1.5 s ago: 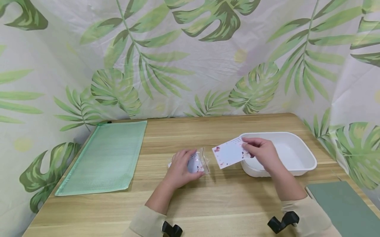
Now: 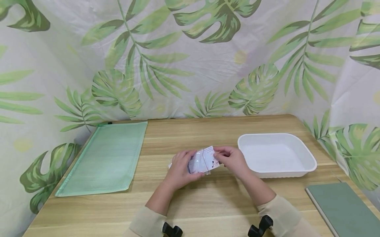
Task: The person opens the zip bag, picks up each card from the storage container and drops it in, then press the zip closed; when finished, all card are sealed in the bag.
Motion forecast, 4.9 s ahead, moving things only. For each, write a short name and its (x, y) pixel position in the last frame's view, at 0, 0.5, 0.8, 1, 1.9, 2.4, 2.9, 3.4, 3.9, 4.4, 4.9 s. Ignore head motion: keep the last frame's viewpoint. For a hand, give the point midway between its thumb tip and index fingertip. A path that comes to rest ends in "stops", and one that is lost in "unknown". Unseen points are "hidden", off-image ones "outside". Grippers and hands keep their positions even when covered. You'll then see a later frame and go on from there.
clear plastic zip bag: (194, 163) (194, 162) (193, 163) (194, 163) (197, 172) (200, 174) (202, 175) (202, 176) (199, 173) (197, 171) (195, 166)
white card with red decorations: (205, 160) (197, 164) hidden hidden hidden hidden hidden hidden hidden hidden hidden
left hand: (193, 161) (193, 161) (193, 161) (193, 161) (187, 153) (188, 159) (186, 153) (186, 154) (181, 153) (179, 151) (179, 150)
right hand: (206, 152) (198, 159) (197, 161) (197, 161) (203, 155) (203, 150) (194, 151) (190, 156) (202, 154) (199, 150) (195, 149)

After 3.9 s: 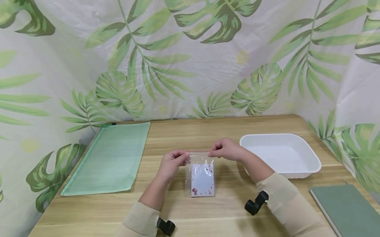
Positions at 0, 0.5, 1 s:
clear plastic zip bag: (201, 174) (199, 171) (197, 167)
right hand: (203, 155) (200, 151) (197, 149)

